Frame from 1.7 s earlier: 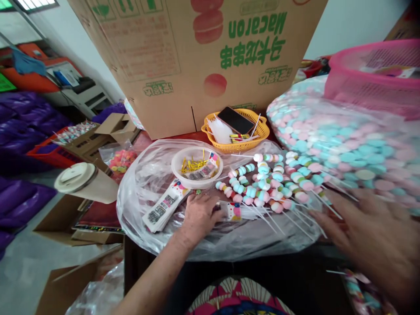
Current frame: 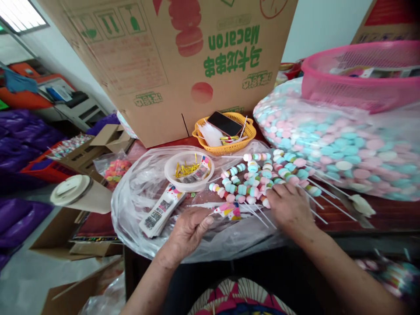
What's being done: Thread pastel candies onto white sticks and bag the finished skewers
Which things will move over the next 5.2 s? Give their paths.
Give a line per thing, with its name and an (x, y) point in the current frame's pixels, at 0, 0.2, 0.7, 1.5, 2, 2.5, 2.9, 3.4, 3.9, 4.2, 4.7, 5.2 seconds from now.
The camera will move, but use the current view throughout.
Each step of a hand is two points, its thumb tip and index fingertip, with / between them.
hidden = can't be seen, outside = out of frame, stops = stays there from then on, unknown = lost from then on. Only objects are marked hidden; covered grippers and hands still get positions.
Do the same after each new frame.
clear printed candy bag: (213, 214) (210, 215) (212, 220) (225, 223) (241, 225) (236, 242) (244, 228) (238, 222) (226, 221) (219, 218) (221, 226) (207, 242)
pastel candy skewer: hidden (265, 182) (262, 217) (256, 220) (248, 222) (250, 235) (247, 227) (243, 221) (230, 221) (227, 218) (223, 225) (207, 241)
left hand: (210, 220)/(218, 218) (208, 220)/(216, 215) (212, 223)/(222, 220) (238, 236)/(236, 226) (262, 244)/(252, 226) (248, 293)/(247, 265) (260, 251)/(256, 235) (255, 249)/(255, 214) (234, 229)/(226, 215) (227, 229)/(224, 210) (233, 232)/(225, 225) (235, 251)/(235, 221)
right hand: (274, 197)/(269, 195) (282, 201)/(277, 202) (311, 225)/(294, 224) (302, 214)/(288, 219) (276, 218)/(268, 224) (293, 215)/(279, 220) (273, 220)/(263, 226) (265, 216)/(258, 224) (259, 218)/(254, 227) (268, 215)/(262, 225) (242, 218)/(238, 226) (232, 220)/(232, 223)

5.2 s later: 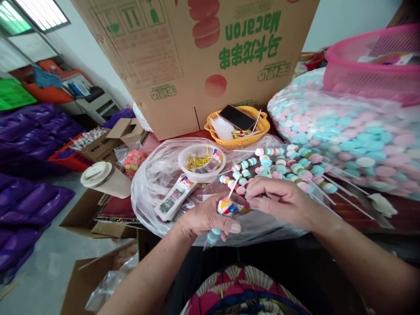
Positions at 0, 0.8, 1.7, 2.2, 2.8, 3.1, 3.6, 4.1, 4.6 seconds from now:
clear printed candy bag: (219, 223) (219, 212) (226, 211) (229, 210) (227, 207) (233, 204) (229, 207) (218, 210) (225, 211)
pastel candy skewer: (219, 223) (219, 212) (226, 211) (229, 210) (227, 207) (233, 204) (229, 207) (218, 210) (225, 211)
left hand: (246, 231)/(245, 208) (228, 216)/(231, 215) (237, 207)/(238, 213) (233, 194)/(235, 211) (228, 192)/(236, 205) (232, 194)/(236, 209) (236, 209)/(233, 213) (222, 195)/(222, 204) (226, 194)/(238, 198)
right hand: (244, 204)/(243, 208) (243, 200)/(236, 190) (257, 184)/(250, 183) (235, 182)/(245, 198) (238, 200)/(240, 202) (236, 201)/(243, 209) (235, 201)/(233, 205) (230, 194)/(231, 202) (234, 206)/(235, 213)

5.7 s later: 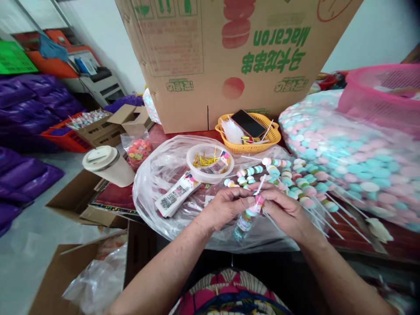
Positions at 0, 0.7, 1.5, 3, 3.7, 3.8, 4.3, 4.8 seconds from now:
clear printed candy bag: (246, 220) (248, 211) (247, 213) (186, 206) (214, 214) (216, 219) (221, 220) (215, 231)
pastel candy skewer: (247, 219) (249, 209) (249, 211) (186, 205) (214, 213) (217, 217) (221, 218) (216, 229)
gold twist tie: hidden hidden hidden hidden (216, 186) (224, 190) (231, 198) (223, 204)
left hand: (258, 198)/(257, 199) (257, 200)/(254, 201) (255, 196)/(250, 202) (191, 183)/(192, 196) (222, 193)/(223, 198) (223, 197)/(224, 205) (232, 199)/(230, 211) (226, 201)/(220, 190)
right hand: (262, 202)/(256, 204) (252, 220)/(247, 213) (251, 199)/(256, 207) (214, 164)/(212, 165) (223, 192)/(211, 179) (227, 195)/(218, 174) (231, 201)/(225, 197) (227, 203)/(229, 216)

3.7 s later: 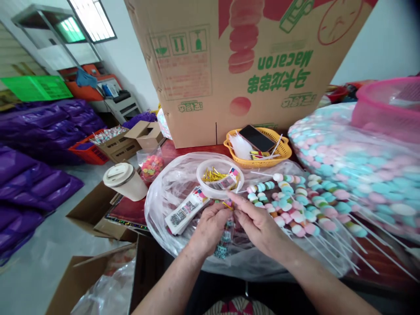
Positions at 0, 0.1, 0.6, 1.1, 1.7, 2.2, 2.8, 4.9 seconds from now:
clear printed candy bag: (225, 236) (227, 241) (232, 243) (227, 255) (222, 231) (237, 255) (177, 276) hidden
pastel candy skewer: (225, 234) (228, 239) (233, 241) (228, 252) (221, 233) (235, 251) (177, 276) hidden
gold twist tie: (227, 206) (235, 210) (242, 218) (235, 225) hidden hidden hidden hidden
left hand: (233, 212)/(234, 219) (234, 217)/(235, 226) (244, 221)/(242, 233) (237, 223)/(230, 209) (180, 205)/(211, 204) (245, 246)/(238, 240) (122, 209)/(183, 208) (250, 226)/(244, 222)
right hand: (234, 212)/(221, 198) (239, 215)/(229, 192) (243, 222)/(236, 216) (239, 224)/(241, 238) (217, 266)/(209, 267) (240, 237)/(243, 252) (223, 255)/(219, 267) (306, 250)/(299, 251)

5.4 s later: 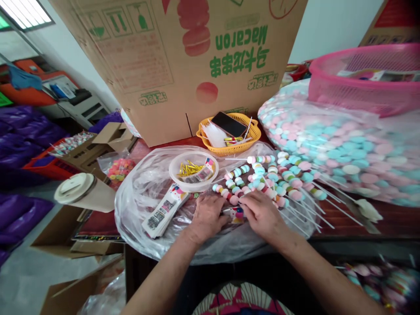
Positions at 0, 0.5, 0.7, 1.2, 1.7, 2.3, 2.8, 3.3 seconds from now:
clear printed candy bag: (228, 213) (231, 207) (230, 210) (230, 206) (226, 207) (200, 207) (184, 200) (224, 214)
pastel candy skewer: hidden hidden hidden hidden hidden hidden (267, 142) (281, 197)
right hand: (245, 207)/(236, 205) (237, 204)/(236, 208) (236, 205)/(241, 216) (240, 203)/(241, 212) (235, 200)/(242, 212) (229, 185)/(248, 201) (266, 138)/(265, 145) (330, 186)/(315, 184)

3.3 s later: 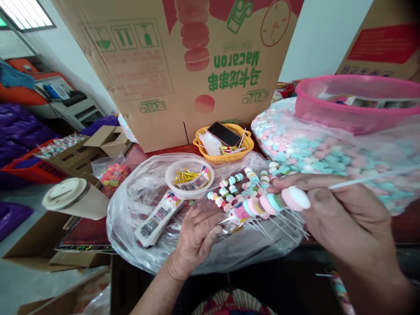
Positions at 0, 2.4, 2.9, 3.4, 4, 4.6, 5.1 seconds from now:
clear printed candy bag: (220, 220) (217, 261) (223, 242) (224, 225) (221, 227) (225, 227) (228, 225)
pastel candy skewer: (270, 204) (233, 227) (231, 227) (227, 221) (230, 225) (229, 226) (232, 221)
left hand: (218, 228)/(228, 218) (243, 252)/(242, 237) (244, 255)/(237, 225) (233, 232)/(228, 215) (239, 247)/(241, 226) (241, 241)/(237, 227) (237, 249)/(230, 208)
right hand: (311, 195)/(298, 193) (240, 203)/(244, 218) (236, 205)/(246, 220) (237, 206)/(243, 223) (249, 213)/(249, 223) (238, 217)/(242, 231) (241, 207)/(255, 225)

